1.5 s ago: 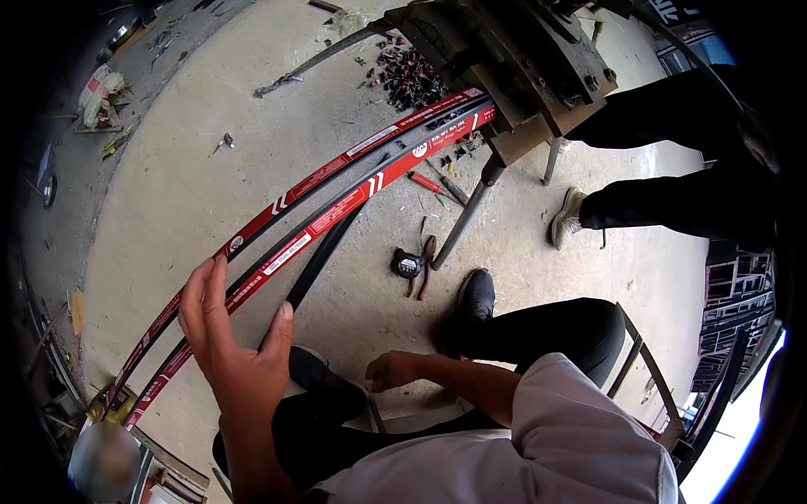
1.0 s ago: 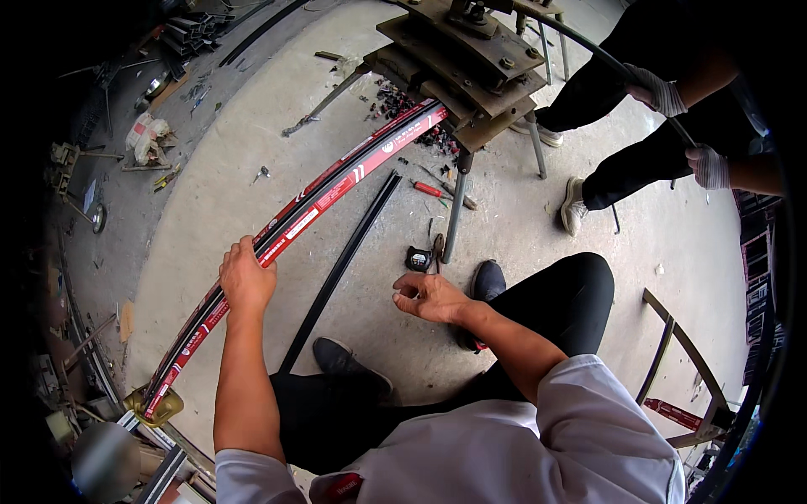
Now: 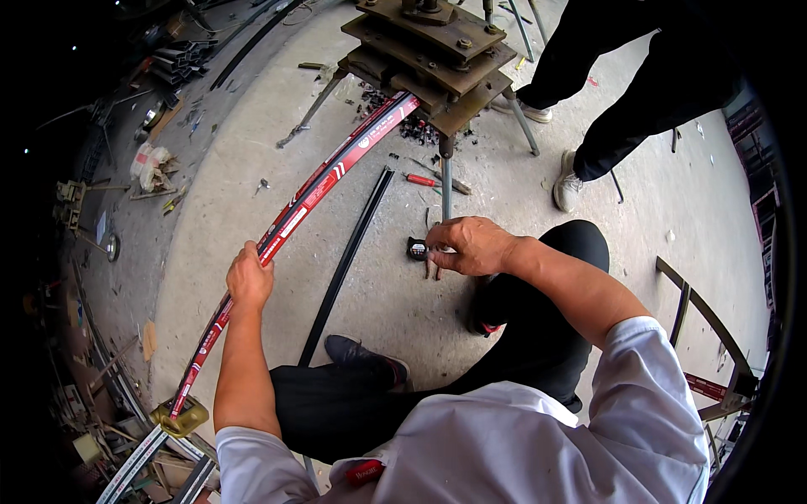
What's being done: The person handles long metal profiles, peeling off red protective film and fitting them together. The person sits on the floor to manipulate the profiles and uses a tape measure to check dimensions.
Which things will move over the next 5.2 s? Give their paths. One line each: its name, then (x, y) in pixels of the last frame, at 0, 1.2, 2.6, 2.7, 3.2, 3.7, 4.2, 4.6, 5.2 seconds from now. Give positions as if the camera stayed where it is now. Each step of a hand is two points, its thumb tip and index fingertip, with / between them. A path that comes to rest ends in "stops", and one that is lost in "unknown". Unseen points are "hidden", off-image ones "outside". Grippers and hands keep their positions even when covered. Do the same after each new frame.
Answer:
curved black metal profile with red QR-code film: (275, 227) (276, 220) (302, 272) (313, 276) (321, 283) (310, 288) (309, 299) (315, 300) (311, 308)
curved black metal profile with red logo film: (282, 236) (283, 229) (316, 293) (329, 293) (351, 322) (349, 323) (355, 320) (354, 320) (364, 322)
left hand: (267, 260)/(256, 253) (260, 266)/(249, 256) (297, 324)/(271, 299) (311, 302)/(295, 280) (310, 287)/(310, 290) (310, 299)/(302, 296) (337, 326)/(298, 303) (344, 322)/(305, 302) (349, 324)/(306, 307)
right hand: (434, 257)/(438, 249) (405, 257)/(413, 245) (340, 242)/(330, 233) (347, 252)/(334, 240) (377, 313)/(325, 271) (385, 312)/(353, 292) (389, 312)/(367, 302) (391, 310)/(367, 305) (399, 316)/(385, 334)

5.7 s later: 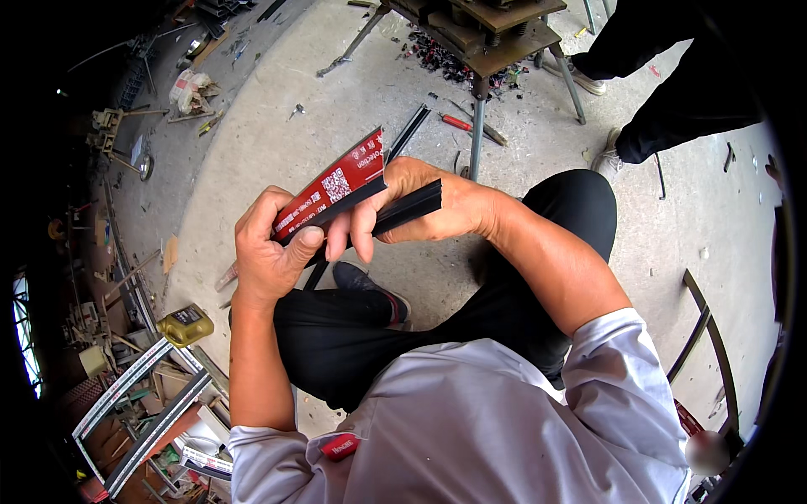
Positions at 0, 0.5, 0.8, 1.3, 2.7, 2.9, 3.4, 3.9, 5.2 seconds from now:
curved black metal profile with red QR-code film: (300, 214) (296, 215) (293, 194) (299, 191) (296, 202) (298, 201) (307, 203) (320, 200) (287, 247)
curved black metal profile with red logo film: (381, 223) (378, 220) (310, 237) (314, 233) (339, 217) (340, 215) (348, 204) (348, 208) (296, 249)
left hand: (325, 233)/(300, 211) (322, 232)/(300, 210) (294, 202)/(293, 196) (296, 187)/(299, 203) (332, 203)/(302, 194) (338, 203)/(302, 194) (347, 203)/(306, 193) (344, 195)/(306, 197) (270, 237)/(283, 234)
right hand: (377, 244)/(367, 259) (379, 243)/(366, 259) (377, 225)/(364, 230) (373, 223)/(365, 225) (363, 213)/(352, 203) (360, 212)/(349, 200) (358, 194)/(351, 187) (353, 189)/(351, 170) (419, 146)/(403, 145)

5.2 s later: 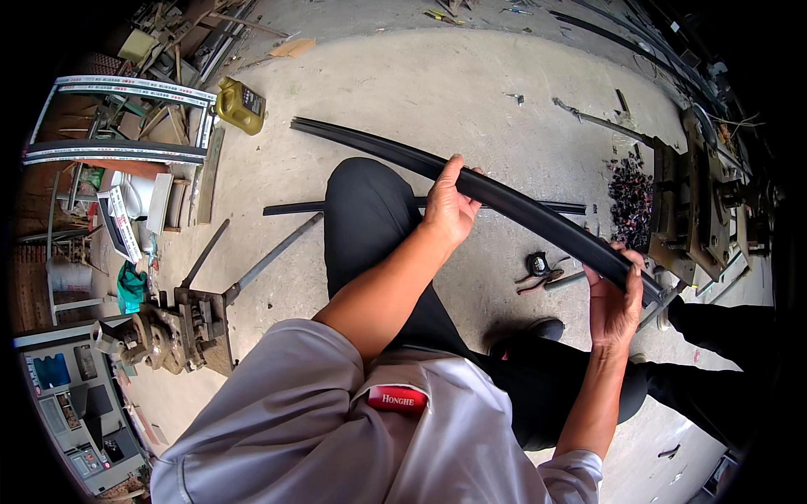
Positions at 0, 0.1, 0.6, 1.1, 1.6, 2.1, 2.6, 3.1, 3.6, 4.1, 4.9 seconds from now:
curved black metal profile with red QR-code film: (477, 184) (478, 185) (491, 117) outside (487, 32) (539, 177) (514, 184) (486, 178) (502, 179) (538, 166) (538, 166)
curved black metal profile with red logo film: (482, 194) (481, 196) (495, 134) (405, 4) (485, 42) (533, 186) (503, 195) (524, 202) (547, 207) (544, 199) (567, 193)
left hand: (458, 154)/(460, 163) (465, 157)/(464, 164) (442, 50)/(440, 58) outside (421, 109)/(410, 110) (398, 195)/(402, 191) (413, 188)/(407, 190) (415, 166)/(407, 165) (440, 165)/(437, 163) (486, 184)/(468, 189) (499, 180)/(480, 180)
right hand: (641, 273)/(627, 254) (642, 282)/(631, 260) (658, 305)/(650, 282) (581, 270)/(571, 271) (574, 254)/(568, 254) (593, 185)/(574, 192) (579, 193)/(565, 193) (556, 204)/(547, 203) (548, 200)/(549, 202) (568, 186)/(568, 196) (611, 187)/(605, 193)

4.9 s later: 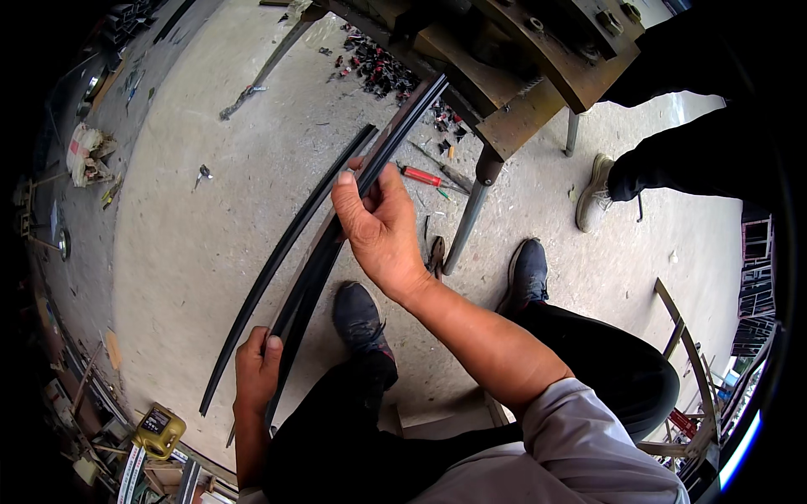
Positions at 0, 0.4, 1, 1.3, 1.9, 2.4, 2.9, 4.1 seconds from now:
curved black metal profile with red logo film: (323, 246) (318, 245) (313, 258) (315, 263) (308, 259) (309, 260) (298, 257) (273, 263)
left hand: (277, 336)/(273, 345) (271, 344)/(267, 354) (270, 369)/(259, 376) (267, 371)/(252, 372) (253, 366)/(238, 367) (254, 366)/(236, 367) (241, 357)/(221, 364) (250, 318)/(226, 330)
right hand: (339, 177)/(349, 177) (342, 160)/(345, 171) (358, 161)/(351, 167) (368, 162)/(364, 166) (368, 139)/(372, 153) (367, 140)/(372, 153) (378, 122)/(373, 143) (429, 297)/(430, 298)

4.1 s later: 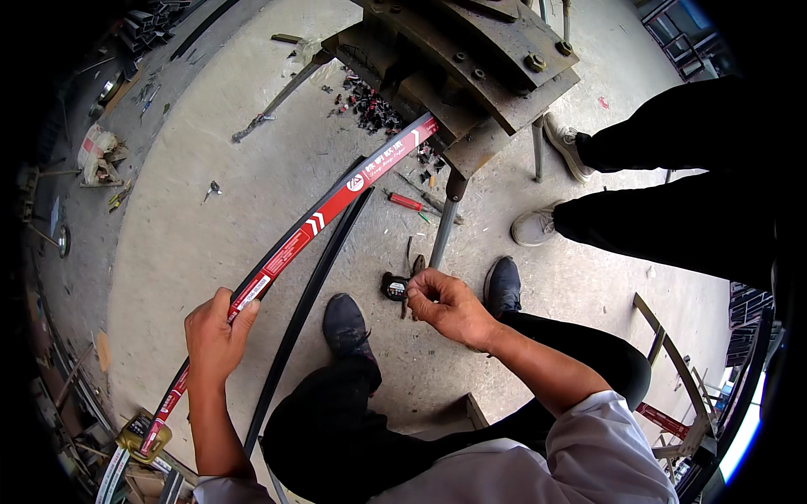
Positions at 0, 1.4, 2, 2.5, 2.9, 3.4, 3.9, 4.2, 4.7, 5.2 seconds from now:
curved black metal profile with red logo film: (280, 258) (256, 272) (254, 270) (224, 312) (291, 303) (403, 313) (505, 126) (657, 83) (657, 89) hidden
left hand: (256, 302)/(233, 314) (251, 296)/(229, 304) (247, 297)/(225, 302) (204, 361)/(187, 366) (212, 357)/(196, 362) (254, 339)/(248, 340) (217, 314)/(202, 303) (279, 329)/(277, 327) (243, 322)/(246, 323) (250, 294)/(250, 284)
right hand: (408, 294)/(409, 297) (466, 389)/(465, 364) (464, 374)/(469, 353) (453, 376)/(448, 357) (462, 367)/(456, 341) (517, 292)/(526, 280) (591, 253)/(612, 238) (629, 236)/(635, 218) (640, 228)/(643, 222) (682, 213)/(681, 201)

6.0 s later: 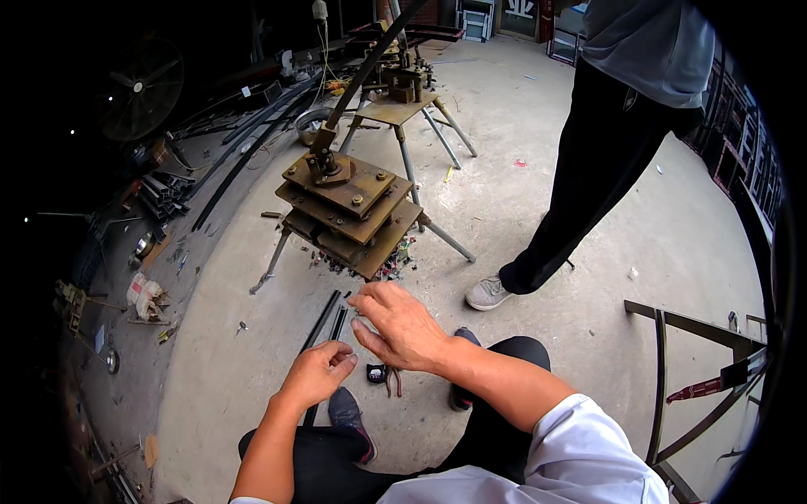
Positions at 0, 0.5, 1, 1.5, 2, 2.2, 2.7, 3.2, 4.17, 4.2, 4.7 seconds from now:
left hand: (354, 363)/(348, 355) (371, 387)/(371, 365) (369, 388)/(359, 380) (364, 387)/(354, 380) (352, 359)/(349, 351) (312, 350)/(305, 338) (263, 431)/(256, 367) (211, 403)/(208, 358) (211, 394)/(208, 362) (211, 394)/(208, 363) (232, 353)/(227, 330)
right hand: (362, 328)/(359, 302) (338, 391)/(330, 367) (341, 384)/(336, 360) (344, 386)/(344, 365) (378, 367)/(379, 350) (379, 375)/(378, 357) (383, 387)/(379, 369) (387, 395)/(377, 372) (384, 396)/(373, 374) stops

